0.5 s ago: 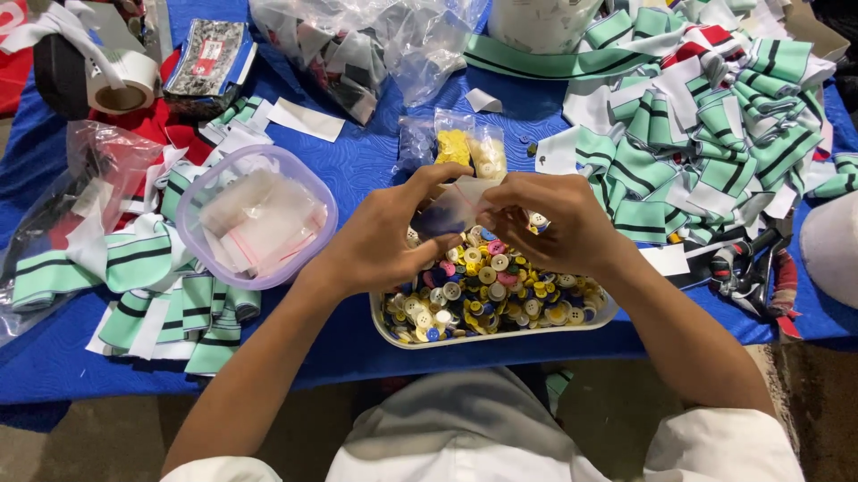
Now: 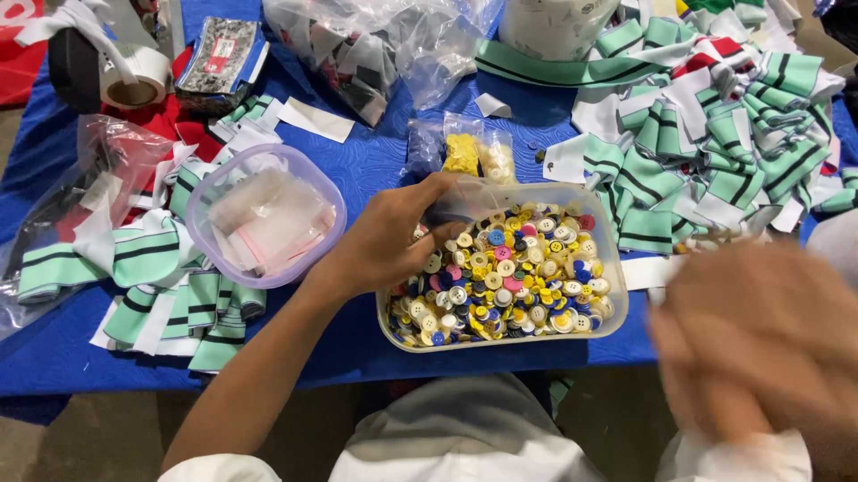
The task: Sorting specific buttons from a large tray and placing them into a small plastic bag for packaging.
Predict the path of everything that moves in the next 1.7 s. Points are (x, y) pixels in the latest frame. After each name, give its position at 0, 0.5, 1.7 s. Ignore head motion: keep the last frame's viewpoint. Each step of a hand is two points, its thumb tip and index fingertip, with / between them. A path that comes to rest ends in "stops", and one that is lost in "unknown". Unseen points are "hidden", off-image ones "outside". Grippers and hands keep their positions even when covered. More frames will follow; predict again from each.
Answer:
left hand: (461, 231)/(471, 191) (464, 232)/(472, 187) (461, 223)/(463, 171)
right hand: (783, 301)/(803, 322) (568, 333)/(571, 336) (503, 224)/(474, 217)

